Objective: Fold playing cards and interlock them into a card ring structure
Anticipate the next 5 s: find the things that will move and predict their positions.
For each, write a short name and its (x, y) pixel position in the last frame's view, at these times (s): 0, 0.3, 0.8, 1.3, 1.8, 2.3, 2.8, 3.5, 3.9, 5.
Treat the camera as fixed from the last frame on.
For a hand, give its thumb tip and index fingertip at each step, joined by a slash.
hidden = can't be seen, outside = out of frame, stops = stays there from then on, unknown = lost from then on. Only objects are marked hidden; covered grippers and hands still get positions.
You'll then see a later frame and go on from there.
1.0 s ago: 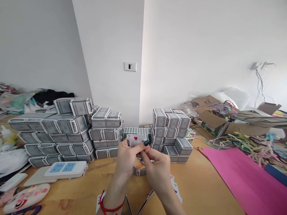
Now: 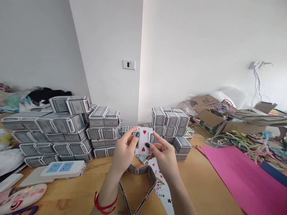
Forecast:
folded playing cards (two of hearts on top): (144, 141) (143, 141) (143, 142) (144, 142) (144, 142) (147, 145) (146, 147) (146, 146) (146, 146) (147, 148)
left hand: (138, 136)/(139, 128) (137, 136)/(138, 130) (138, 137)/(138, 130) (140, 138)/(140, 130) (139, 138)/(139, 129) (142, 140)/(143, 131) (140, 139)/(142, 131) (140, 138)/(141, 133) (140, 138)/(142, 134) (140, 140)/(146, 136)
right hand: (148, 143)/(151, 132) (147, 144)/(151, 131) (147, 144)/(151, 131) (149, 145)/(152, 131) (148, 145)/(152, 131) (156, 139)/(152, 136) (155, 141)/(153, 134) (155, 141)/(154, 133) (155, 140)/(152, 133) (155, 141)/(150, 138)

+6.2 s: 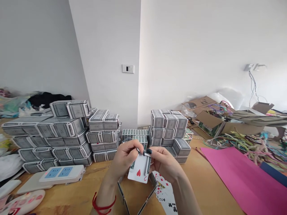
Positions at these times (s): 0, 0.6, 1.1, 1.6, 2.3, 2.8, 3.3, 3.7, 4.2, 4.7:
folded playing cards (two of hearts on top): (140, 165) (142, 150) (144, 146) (143, 150) (144, 148) (145, 148) (145, 148) (146, 147) (144, 154) (145, 144)
left hand: (137, 151)/(141, 156) (146, 144)/(146, 143) (144, 139)/(144, 141) (142, 140)/(144, 142) (145, 141)/(147, 143) (142, 146)/(146, 147) (139, 146)/(146, 146) (139, 144)/(143, 147) (142, 143)/(144, 147) (142, 142)/(139, 138)
right hand: (149, 151)/(146, 160) (148, 144)/(142, 144) (150, 146)/(144, 140) (149, 148)/(144, 144) (153, 148)/(146, 147) (155, 148)/(147, 147) (155, 147)/(150, 149) (154, 146)/(151, 146) (151, 150)/(154, 152) (153, 142)/(151, 142)

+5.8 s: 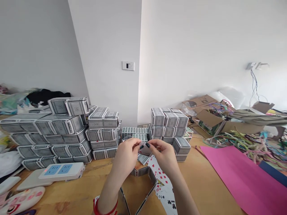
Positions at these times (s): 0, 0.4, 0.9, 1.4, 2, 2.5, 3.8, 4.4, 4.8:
folded playing cards (two of hearts on top): (145, 149) (146, 153) (149, 144) (147, 146) (149, 147) (150, 149) (146, 149) (145, 144) (150, 145)
left hand: (139, 146)/(144, 145) (140, 144)/(147, 143) (141, 140)/(143, 135) (140, 141)/(142, 139) (143, 140)/(144, 141) (143, 143)/(144, 142) (139, 142)/(146, 144) (147, 140)/(147, 141) (146, 144)/(150, 144)
right hand: (150, 145)/(147, 146) (151, 148)/(149, 149) (157, 140)/(156, 142) (154, 141)/(152, 139) (156, 141)/(155, 141) (157, 142)/(157, 141) (153, 140)/(150, 144) (154, 144)/(151, 144) (160, 145)/(153, 146)

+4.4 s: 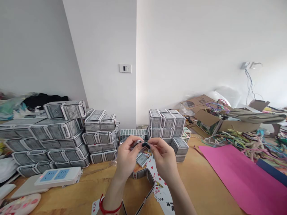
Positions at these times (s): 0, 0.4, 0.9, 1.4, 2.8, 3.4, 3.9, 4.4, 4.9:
folded playing cards (two of hearts on top): (142, 146) (147, 147) (149, 152) (146, 151) (144, 157) (139, 147) (140, 149) (140, 149) (146, 151)
left hand: (144, 143)/(143, 143) (142, 146)/(147, 146) (143, 149)/(148, 150) (134, 153)/(146, 145) (138, 150)/(141, 157) (131, 143)/(137, 139) (136, 146)/(140, 144) (133, 143)/(138, 142) (139, 145)/(145, 140)
right hand: (150, 145)/(147, 146) (156, 146)/(150, 147) (157, 148)/(151, 151) (154, 148)/(147, 148) (149, 146)/(148, 154) (146, 146)/(144, 142) (146, 149)/(143, 146) (146, 145)/(142, 147) (150, 141)/(142, 145)

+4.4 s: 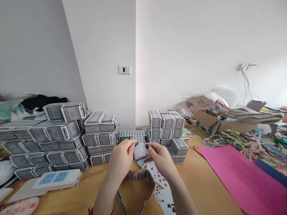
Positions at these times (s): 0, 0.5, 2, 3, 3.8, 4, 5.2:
folded playing cards (two of hearts on top): (141, 150) (146, 152) (147, 142) (146, 146) (143, 148) (143, 149) (149, 145)
left hand: (133, 144)/(139, 143) (140, 146)/(145, 141) (137, 141)/(136, 136) (139, 154)/(147, 137) (138, 153)/(148, 140) (140, 155)/(149, 141) (147, 157)/(148, 139)
right hand: (147, 146)/(142, 148) (150, 142)/(143, 146) (157, 138)/(149, 140) (151, 141)/(152, 140) (145, 148)/(148, 139) (146, 148)/(147, 140) (145, 153)/(148, 140)

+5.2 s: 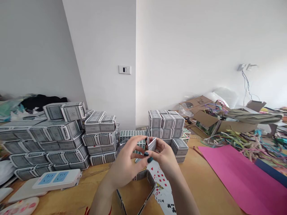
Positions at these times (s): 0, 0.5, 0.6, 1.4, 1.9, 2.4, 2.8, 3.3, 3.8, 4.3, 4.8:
folded playing cards (two of hearts on top): (149, 145) (145, 152) (144, 150) (146, 149) (142, 149) (142, 148) (142, 147) (143, 148) (144, 148) (141, 145) (143, 144)
left hand: (147, 157)/(148, 139) (145, 155)/(150, 147) (145, 156)/(148, 145) (143, 162)/(144, 141) (142, 157)/(143, 141) (139, 155)/(144, 140) (139, 155)/(144, 141) (140, 155)/(146, 140) (140, 156)/(147, 140) (138, 152)/(143, 137) (138, 151)/(143, 136)
right hand: (145, 153)/(148, 140) (144, 163)/(146, 140) (144, 161)/(148, 137) (147, 158)/(150, 133) (149, 154)/(148, 133) (146, 147)/(140, 143) (146, 147)/(139, 146) (147, 145)/(140, 150) (148, 146)/(144, 158) (146, 145)/(142, 148) (149, 144)/(145, 149)

